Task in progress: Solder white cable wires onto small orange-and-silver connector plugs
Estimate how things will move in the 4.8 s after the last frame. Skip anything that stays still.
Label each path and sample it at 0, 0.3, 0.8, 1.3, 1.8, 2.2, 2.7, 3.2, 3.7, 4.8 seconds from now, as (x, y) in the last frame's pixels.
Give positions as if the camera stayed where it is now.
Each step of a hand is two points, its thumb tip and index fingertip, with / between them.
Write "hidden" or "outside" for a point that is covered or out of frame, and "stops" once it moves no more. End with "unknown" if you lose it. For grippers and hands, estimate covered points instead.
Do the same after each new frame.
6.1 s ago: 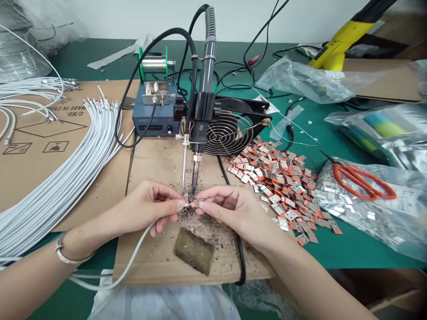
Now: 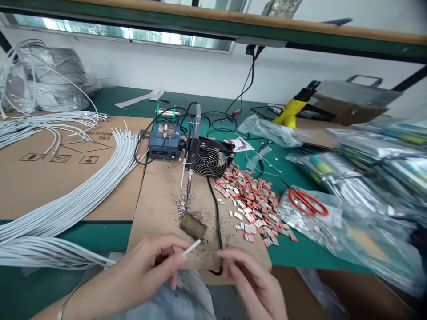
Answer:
white cable: (189, 249) (187, 281) (178, 275) (178, 290) (172, 282) (175, 291) (172, 278) (178, 280) (175, 275) (151, 258)
left hand: (188, 255)/(195, 260) (187, 290)/(189, 288) (180, 279)/(174, 292) (179, 293)/(174, 315) (172, 280)/(172, 301) (171, 284)/(170, 314) (172, 280)/(173, 295) (177, 281)/(176, 296) (174, 277)/(173, 290) (164, 239)/(158, 246)
right hand: (222, 261)/(211, 249) (191, 272)/(192, 279) (187, 269)/(187, 271) (180, 286)/(191, 298) (179, 286)/(177, 278) (177, 292)/(180, 301) (192, 268)/(193, 267) (181, 276)/(188, 290) (181, 272)/(182, 269) (229, 196)/(230, 196)

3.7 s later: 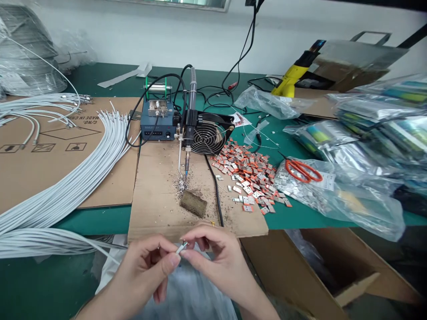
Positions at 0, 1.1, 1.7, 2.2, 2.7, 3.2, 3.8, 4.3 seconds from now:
white cable: (179, 250) (154, 238) (145, 215) (145, 214) (143, 216) (145, 216) (145, 212) (146, 211)
orange-and-silver connector plug: hidden hidden (211, 177) (187, 191) (186, 195) (202, 190) (190, 180) (191, 180)
left hand: (179, 252)/(179, 263) (166, 218)/(160, 226) (183, 184)/(179, 188) (181, 180)/(176, 184) (180, 181)/(176, 184) (184, 186)/(182, 189) (184, 182)/(185, 189) (184, 181)/(185, 189)
right hand: (186, 247)/(186, 244) (228, 172)/(230, 172) (213, 176)/(210, 179) (195, 193)/(193, 192) (190, 199)/(189, 197) (199, 191)/(201, 194) (188, 180)/(190, 181) (188, 180)/(189, 181)

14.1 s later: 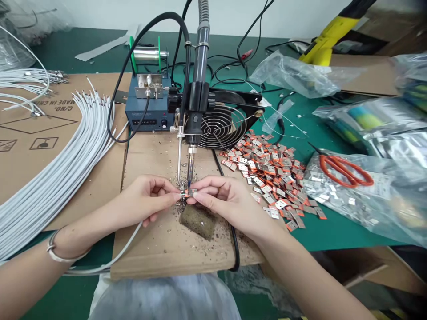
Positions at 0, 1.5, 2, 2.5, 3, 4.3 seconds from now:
white cable: (130, 241) (129, 246) (131, 246) (131, 248) (175, 259) (184, 290)
orange-and-silver connector plug: (191, 193) (194, 197) (193, 198) (191, 199) (210, 261) (216, 290)
left hand: (182, 195)/(179, 202) (186, 197)/(182, 205) (186, 197)/(180, 205) (185, 201)/(181, 208) (200, 267)/(200, 274) (218, 299)/(195, 301)
right hand: (191, 197)/(190, 191) (193, 200)/(193, 195) (194, 200)/(193, 196) (192, 202)/(191, 198) (216, 268)/(212, 264) (220, 299)/(222, 308)

